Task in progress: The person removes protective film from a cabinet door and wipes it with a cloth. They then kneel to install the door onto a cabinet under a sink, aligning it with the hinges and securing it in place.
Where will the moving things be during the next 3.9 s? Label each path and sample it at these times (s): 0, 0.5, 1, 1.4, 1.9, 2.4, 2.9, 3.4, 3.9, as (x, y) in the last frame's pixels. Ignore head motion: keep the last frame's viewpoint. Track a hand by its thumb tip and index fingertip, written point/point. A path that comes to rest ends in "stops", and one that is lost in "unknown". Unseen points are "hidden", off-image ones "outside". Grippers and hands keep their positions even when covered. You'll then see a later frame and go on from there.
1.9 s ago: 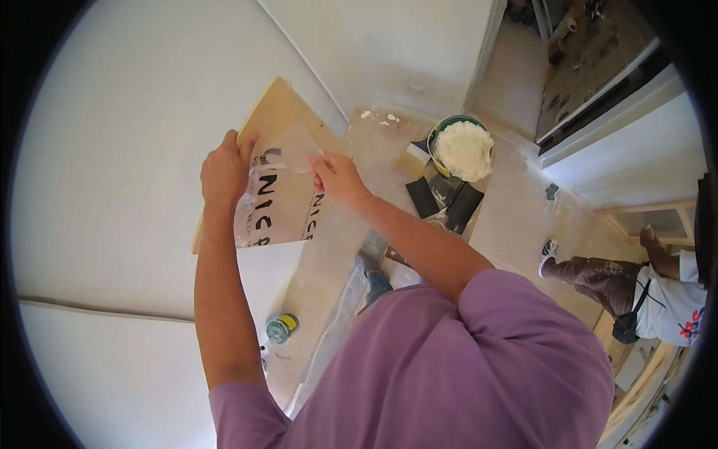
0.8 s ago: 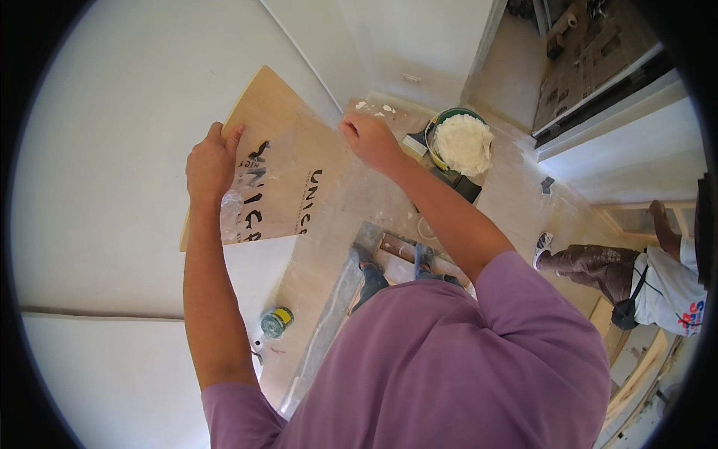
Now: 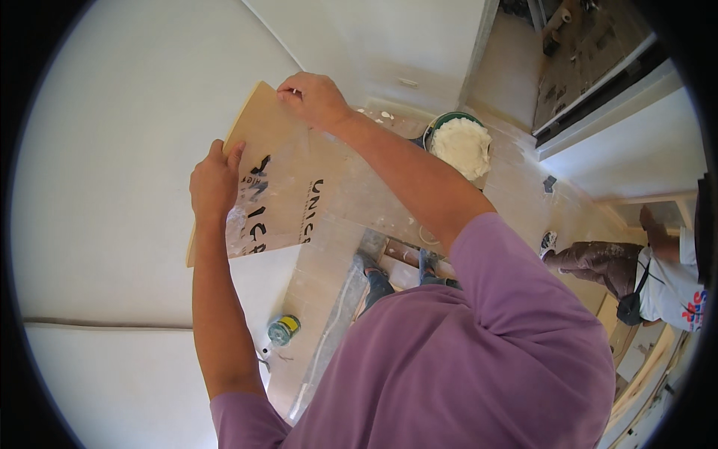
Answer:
left hand: (241, 143)/(225, 158) (239, 144)/(223, 161) (239, 144)/(223, 158) (241, 143)/(224, 159) (243, 144)/(225, 161) (245, 156)/(235, 139) (239, 154)/(238, 149) (250, 170)/(249, 160) (259, 169)/(244, 171)
right hand: (282, 96)/(283, 90) (276, 97)/(283, 100) (292, 84)/(295, 96) (304, 99)/(297, 109) (300, 101)/(304, 118) (243, 133)/(252, 166) (281, 116)/(288, 125) (288, 97)/(288, 95) (294, 78)/(294, 89)

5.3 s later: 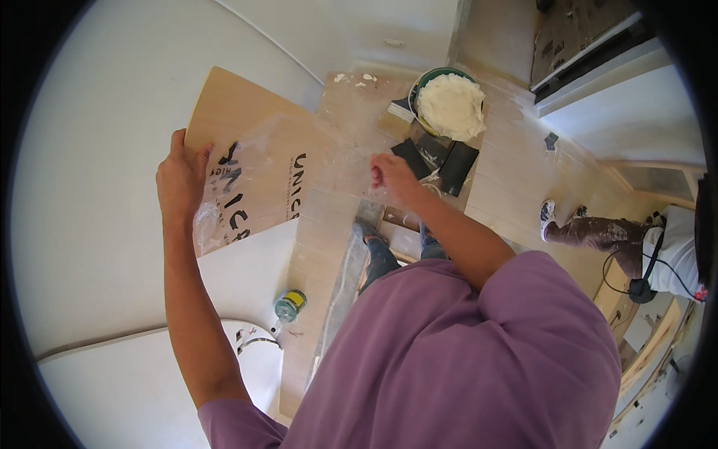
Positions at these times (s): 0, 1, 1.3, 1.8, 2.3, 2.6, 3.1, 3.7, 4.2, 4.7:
light wooden cabinet door: (249, 159) (248, 158) (241, 159) (242, 160) (244, 160) (245, 160) (242, 171) (249, 171) (246, 177) (249, 171)
clear protective film with black lettering: (256, 185) (250, 184) (247, 195) (252, 199) (241, 195) (253, 195) (292, 200) (282, 188) (313, 197) (328, 203)
left hand: (207, 145)/(191, 135) (207, 137)/(189, 130) (209, 141)/(193, 135) (206, 139)/(186, 131) (207, 137)/(187, 129) (208, 134)/(189, 127) (206, 129)/(188, 129) (201, 111)/(185, 111) (188, 123)/(173, 135) (190, 136)/(179, 138)
right hand: (374, 157)/(374, 168) (275, 117)/(279, 134) (265, 139)/(272, 155) (328, 236)/(334, 249) (225, 165)/(218, 179) (257, 189)/(250, 196) (329, 198)/(327, 208) (240, 196)/(254, 196) (330, 195)/(333, 197) (361, 204)/(362, 206)

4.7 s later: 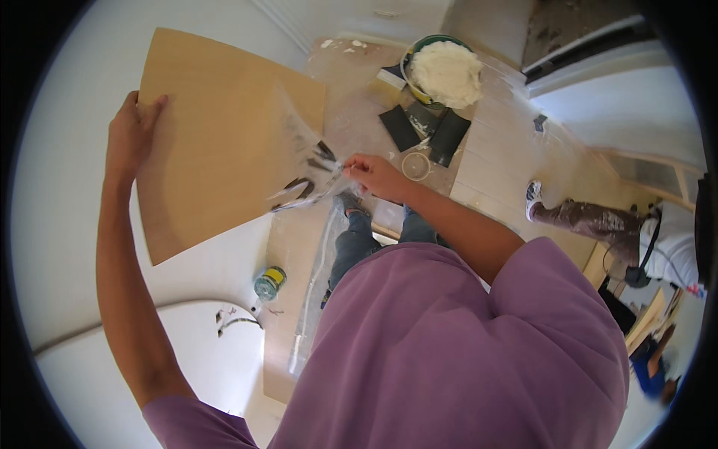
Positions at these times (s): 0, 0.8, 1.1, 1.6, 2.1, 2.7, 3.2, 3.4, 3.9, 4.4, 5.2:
light wooden cabinet door: (224, 135) (264, 109) (279, 109) (280, 106) (285, 112) (282, 122) (278, 112) (293, 120) (288, 97) (287, 87) (259, 116)
clear protective film with black lettering: (311, 171) (280, 158) (285, 173) (301, 149) (299, 172) (293, 155) (303, 168) (298, 160) (283, 139) (279, 141) (314, 179)
left hand: (161, 97)/(150, 102) (248, 61)/(267, 30) (236, 60)/(245, 23) (230, 70)/(232, 23) (229, 78)/(229, 36) (206, 110)/(199, 69) (199, 99)/(198, 56) (216, 100)/(213, 59) (240, 36)/(247, 9) (257, 23)/outside (257, 57)/(271, 13)
right hand: (346, 171)/(347, 174) (339, 130)/(323, 135) (323, 145)/(309, 159) (298, 171)/(286, 181) (371, 173)/(367, 163) (326, 157)/(316, 153) (361, 177)/(358, 180) (374, 157)/(375, 160) (344, 199)/(341, 202) (269, 134)/(274, 125) (329, 222)/(329, 216)

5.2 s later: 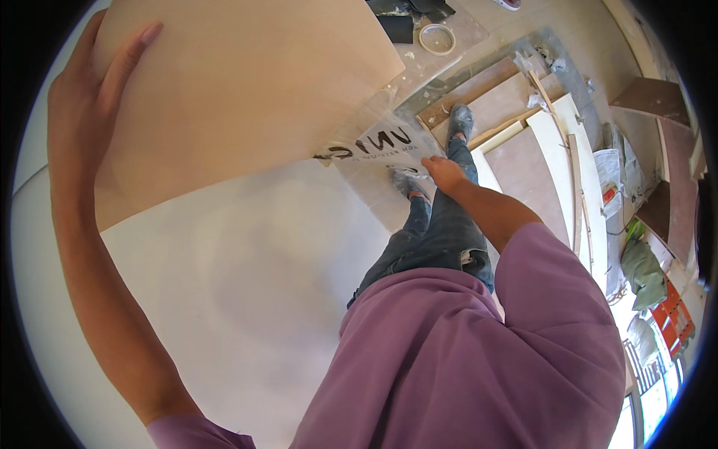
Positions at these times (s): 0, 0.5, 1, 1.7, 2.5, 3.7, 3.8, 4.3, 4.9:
light wooden cabinet door: (230, 95) (243, 97) (235, 101) (266, 73) (307, 38) outside outside outside (292, 59)
clear protective film with black lettering: (379, 146) (436, 126) (483, 93) (501, 187) (483, 172) (573, 57) (563, 74) stops
left hand: (148, 33)/(131, 17) (168, 32)/(148, 14) (113, 120)/(99, 110) (155, 32)/(137, 27) outside outside outside unknown
right hand: (435, 171)/(429, 166) (495, 140)/(497, 139) (544, 97)/(544, 95) (542, 191)/(541, 206) (520, 159)/(505, 161) (583, 39)/(584, 43) outside outside outside

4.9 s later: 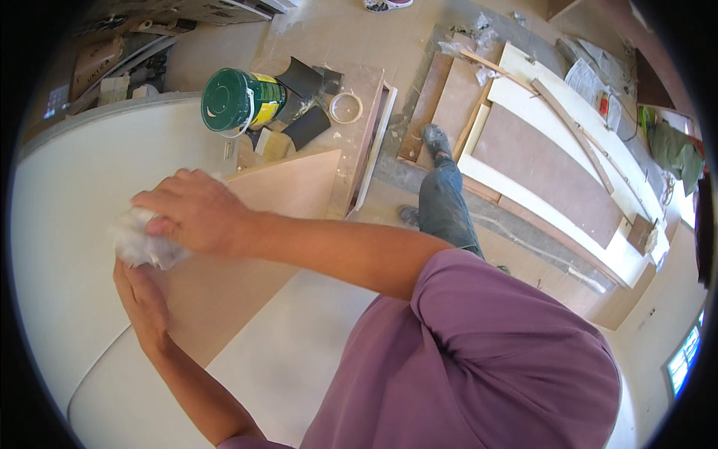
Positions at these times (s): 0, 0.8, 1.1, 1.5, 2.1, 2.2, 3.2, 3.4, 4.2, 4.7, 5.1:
light wooden cabinet door: (236, 258) (230, 260) (217, 261) (217, 257) (234, 242) (234, 248) (216, 270) (215, 310) (235, 332) (227, 330) (220, 310)
white wiping cloth: (151, 233) (153, 223) (233, 179) (173, 197) (323, 150) (247, 176) (245, 168) (138, 206) (147, 328) (163, 297) (206, 369)
left hand: (127, 238)/(146, 222) (119, 231)/(142, 214) (119, 235)/(145, 221) (115, 229)/(137, 211) (118, 251)/(133, 226) (118, 257)/(134, 227) (125, 250)/(152, 223) (149, 263)/(158, 247) (209, 355)/(205, 346) (211, 352)/(212, 344) (212, 352)/(213, 343)
right hand: (169, 217)/(159, 194) (175, 202)/(165, 190) (226, 180)/(219, 177) (186, 192)/(182, 188) (313, 167)/(312, 151) (247, 198)/(241, 176) (250, 168)/(241, 164) (169, 207)/(155, 202) (184, 348)/(157, 347) (145, 289)/(130, 276) (204, 358)/(197, 353)

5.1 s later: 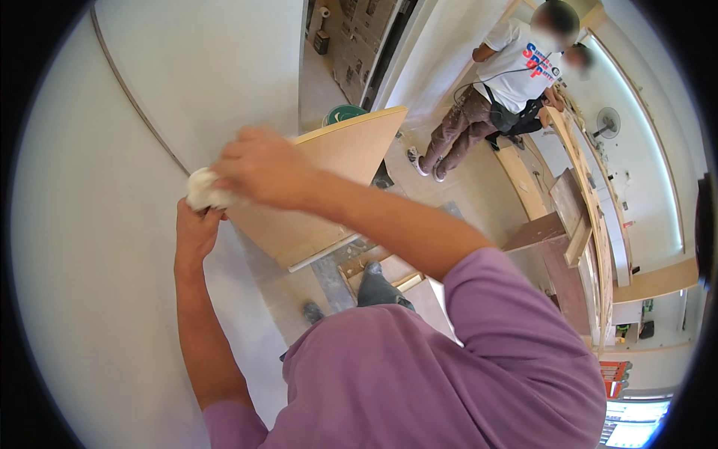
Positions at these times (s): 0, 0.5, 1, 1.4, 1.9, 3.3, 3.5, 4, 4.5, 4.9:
light wooden cabinet door: (314, 180) (320, 173) (304, 187) (299, 182) (299, 188) (302, 192) (325, 178) (327, 174) (313, 179) (303, 184)
white wiping cloth: (209, 189) (206, 183) (250, 151) (360, 115) (311, 129) (282, 140) (217, 183) (270, 154) (447, 157) (417, 106)
left hand: (226, 190)/(223, 191) (223, 190)/(222, 188) (228, 179)/(226, 179) (230, 179)/(226, 181) (223, 182)/(222, 183) (224, 185)/(223, 180) (220, 186)/(220, 175) (222, 183)/(220, 179) (235, 187)/(232, 186) (213, 176)/(214, 163)
right hand: (237, 180)/(235, 169) (227, 185)/(229, 175) (275, 152)/(277, 141) (359, 122)/(356, 110) (321, 137)/(317, 125) (298, 148)/(298, 145) (225, 189)/(230, 182) (265, 164)/(267, 160) (456, 152)/(457, 152) (431, 108)/(430, 105)

